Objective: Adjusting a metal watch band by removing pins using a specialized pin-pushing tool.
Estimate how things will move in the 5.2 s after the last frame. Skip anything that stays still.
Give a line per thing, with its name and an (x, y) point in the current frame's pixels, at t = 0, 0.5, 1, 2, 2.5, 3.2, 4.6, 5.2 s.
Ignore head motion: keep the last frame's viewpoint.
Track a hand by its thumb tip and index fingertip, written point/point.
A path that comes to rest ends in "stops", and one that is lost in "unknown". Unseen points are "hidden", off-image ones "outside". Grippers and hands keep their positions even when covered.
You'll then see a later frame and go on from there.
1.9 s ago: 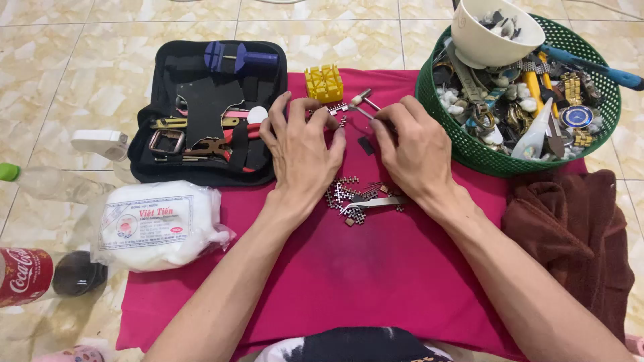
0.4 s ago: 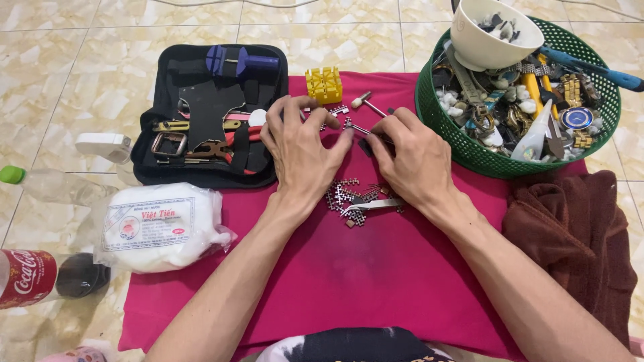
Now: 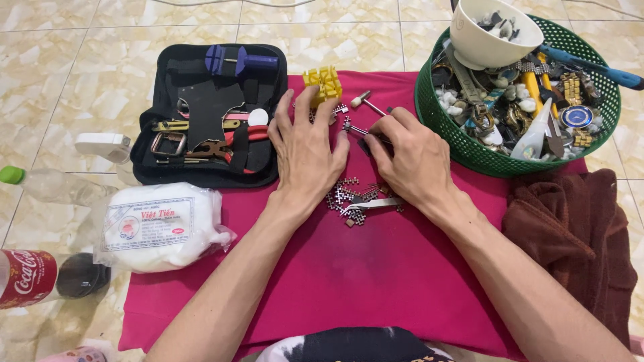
left hand: (340, 139)/(337, 103) (343, 138)/(332, 102) (341, 135)/(336, 134) (343, 137)/(337, 135) (344, 139)/(337, 135) (344, 138)/(339, 130) (348, 134)/(340, 136) (352, 134)/(341, 135)

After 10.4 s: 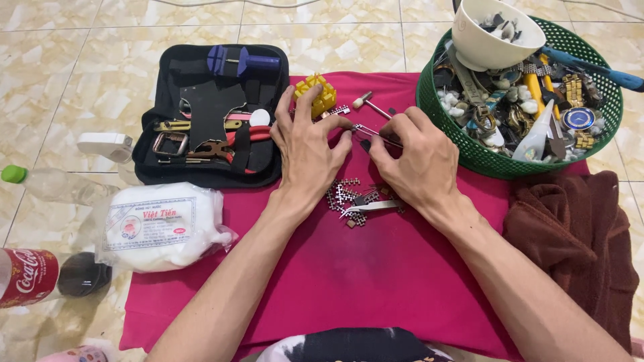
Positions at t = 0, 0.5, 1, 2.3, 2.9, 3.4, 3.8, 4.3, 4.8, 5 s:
short metal watch band segment: (354, 129) (352, 128) (352, 127) (356, 125) (346, 131) (349, 128) (348, 128) (344, 128) (340, 128) (338, 129)
left hand: (348, 136)/(348, 132) (347, 137)/(339, 133) (347, 140)/(340, 137) (348, 139)/(341, 138) (340, 128)/(339, 130) (348, 137)/(340, 139) (346, 138)/(338, 138) (336, 126)/(346, 125) (341, 123)/(346, 120) (340, 110)/(340, 119)
right hand: (374, 137)/(385, 132) (373, 139)/(380, 135) (373, 133)/(382, 132) (381, 129)/(390, 129) (373, 142)/(381, 142) (370, 137)/(379, 137) (379, 130)/(388, 129) (364, 144)/(375, 141) (383, 139)/(394, 137) (384, 137)/(394, 136)

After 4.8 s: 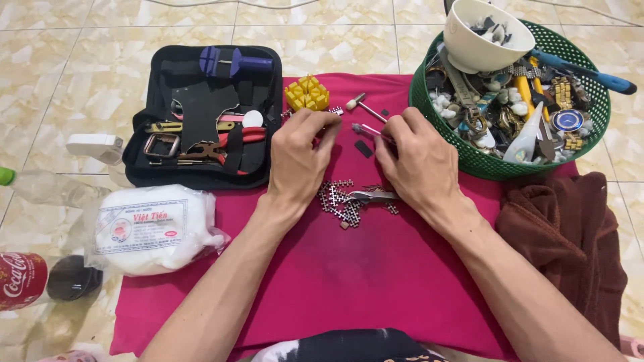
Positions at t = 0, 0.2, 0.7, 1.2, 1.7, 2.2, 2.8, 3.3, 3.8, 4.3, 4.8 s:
slim metal pin-pushing tool: (369, 131) (368, 130) (365, 130) (365, 130) (365, 130) (371, 123) (384, 105) stops
short metal watch band segment: (335, 129) (333, 129) (331, 129) (330, 128) (330, 128) (342, 131) (356, 134) (350, 125) (352, 126) stops
curved steel tweezers: (374, 195) (454, 186) stops
left hand: (336, 123)/(340, 121) (335, 111)/(335, 119) (338, 116)/(334, 132) (317, 103)/(326, 110) (309, 120)/(329, 107) (335, 122)/(342, 111) (358, 135)/(360, 127) (342, 123)/(347, 115) (347, 121)/(351, 116) (351, 125)/(356, 118) (352, 129)/(357, 117)
right hand: (378, 140)/(388, 138) (379, 138)/(389, 137) (362, 173)/(372, 166) (364, 160)/(374, 147) (364, 208)/(364, 191) (374, 162)/(374, 154) (383, 150)/(370, 135) (372, 139)/(368, 133) (370, 128)/(359, 118) (369, 130)/(367, 118) (369, 127)/(370, 118)

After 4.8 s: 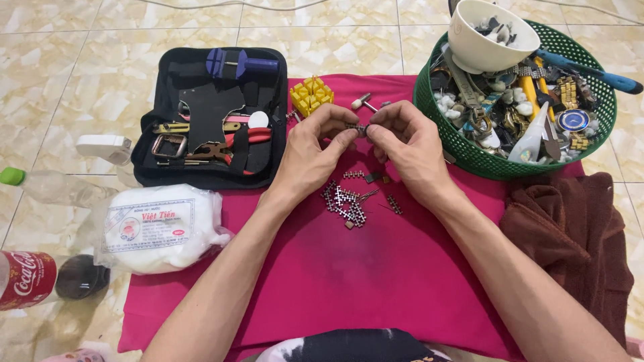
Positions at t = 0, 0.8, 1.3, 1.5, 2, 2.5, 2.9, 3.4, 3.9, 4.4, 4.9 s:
right hand: (372, 129)/(373, 120) (364, 132)/(363, 138) (367, 129)/(366, 136) (363, 129)/(363, 138) (369, 126)/(367, 134) (365, 131)/(365, 138) (364, 131)/(363, 141) (362, 131)/(363, 142) (368, 129)/(366, 139) stops

